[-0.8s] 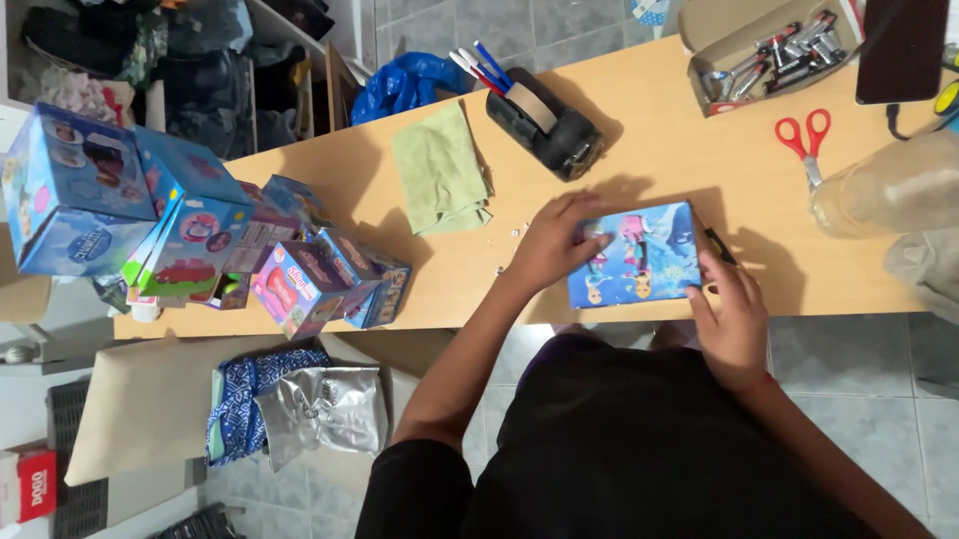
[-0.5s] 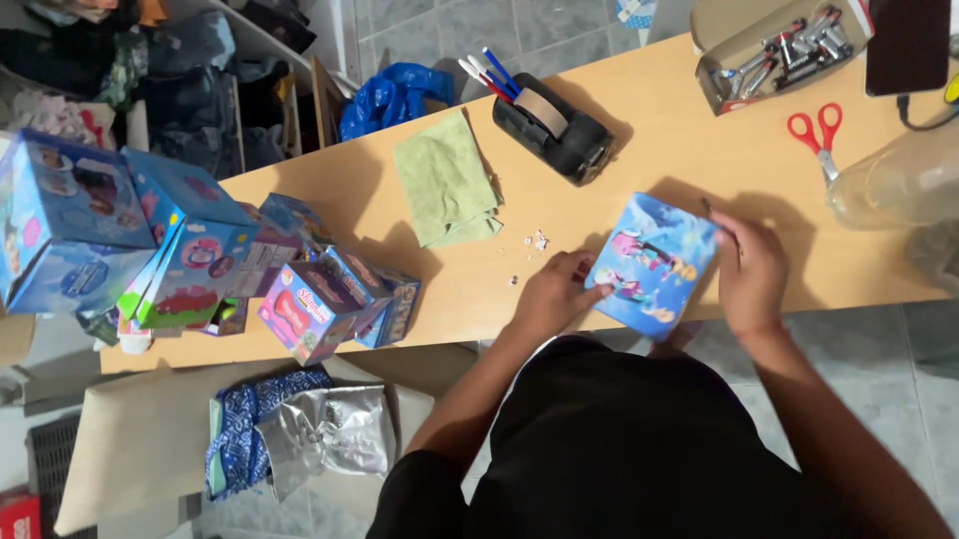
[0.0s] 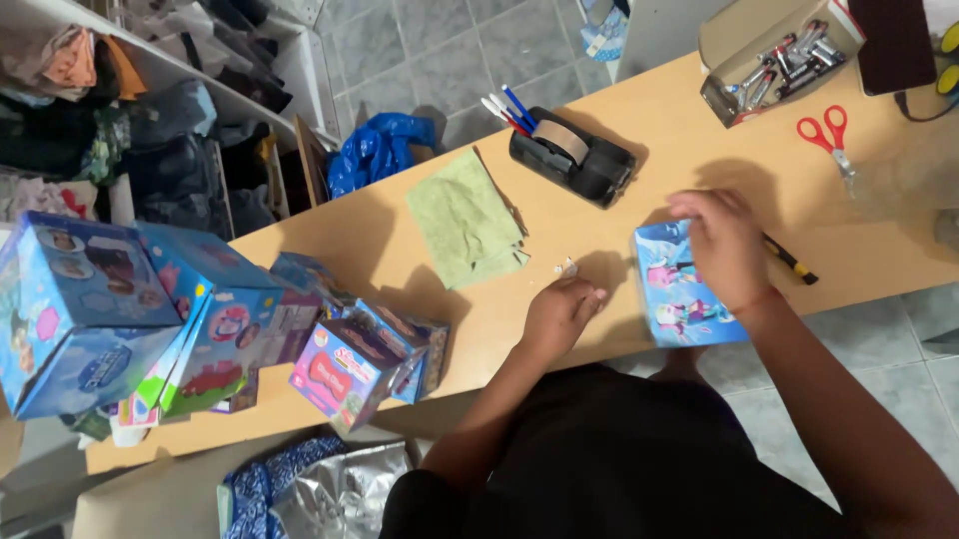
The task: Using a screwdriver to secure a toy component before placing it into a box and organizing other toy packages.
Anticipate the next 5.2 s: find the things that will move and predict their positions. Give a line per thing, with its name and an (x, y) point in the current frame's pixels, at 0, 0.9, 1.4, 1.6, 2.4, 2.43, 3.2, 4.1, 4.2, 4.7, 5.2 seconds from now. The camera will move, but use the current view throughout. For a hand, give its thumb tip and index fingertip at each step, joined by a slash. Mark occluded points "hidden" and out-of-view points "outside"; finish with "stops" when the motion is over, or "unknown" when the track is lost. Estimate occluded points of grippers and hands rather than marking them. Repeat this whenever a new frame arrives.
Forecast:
strip of clear tape: hidden (641, 166) (636, 171) (629, 177) (747, 259) (747, 261) (725, 349) (710, 343) stops
left hand: (608, 292)/(595, 308) (624, 198)/(609, 187) (627, 199)/(612, 189) (627, 197)/(611, 190) (749, 252)/(744, 254) (746, 260)/(744, 260) (705, 355)/(699, 347) (694, 351)/(689, 346) (691, 350)/(687, 347) (687, 351)/(687, 350) (689, 347)/(661, 355)
right hand: (691, 216)/(670, 204) (648, 159)/(653, 159) (634, 178)/(642, 178) (628, 183)/(634, 177) (761, 240)/(753, 260) (767, 241)/(750, 264) (746, 358)/(742, 342) (729, 335)/(740, 330) (730, 334)/(740, 331) (729, 334)/(739, 328) (725, 330)/(747, 324)

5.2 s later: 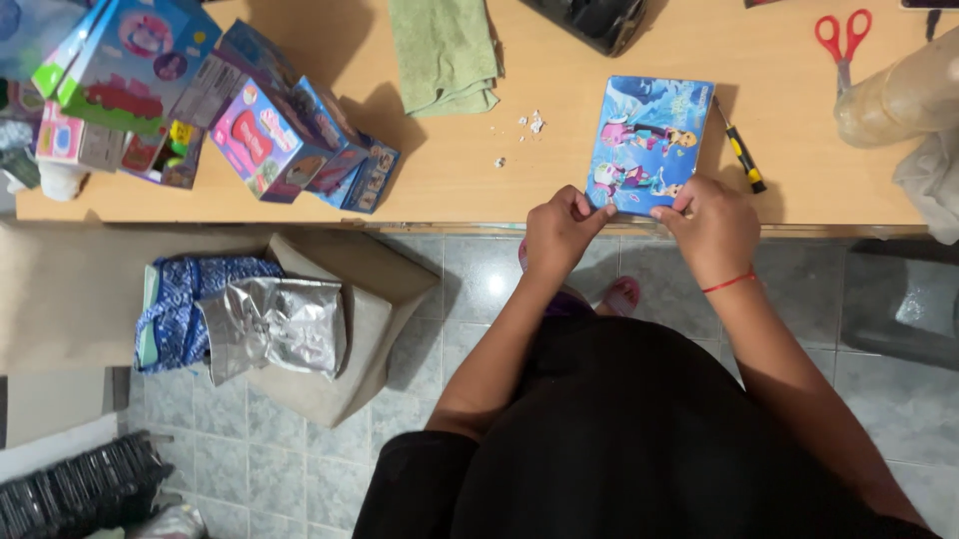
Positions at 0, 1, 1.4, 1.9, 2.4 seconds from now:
left hand: (614, 216)/(585, 219) (633, 205)/(591, 146) (630, 209)/(592, 150) (578, 188)/(582, 153) (611, 199)/(574, 164)
right hand: (656, 215)/(677, 210) (636, 223)/(646, 205) (634, 217)/(642, 205) (707, 219)/(694, 197) (677, 229)/(689, 190)

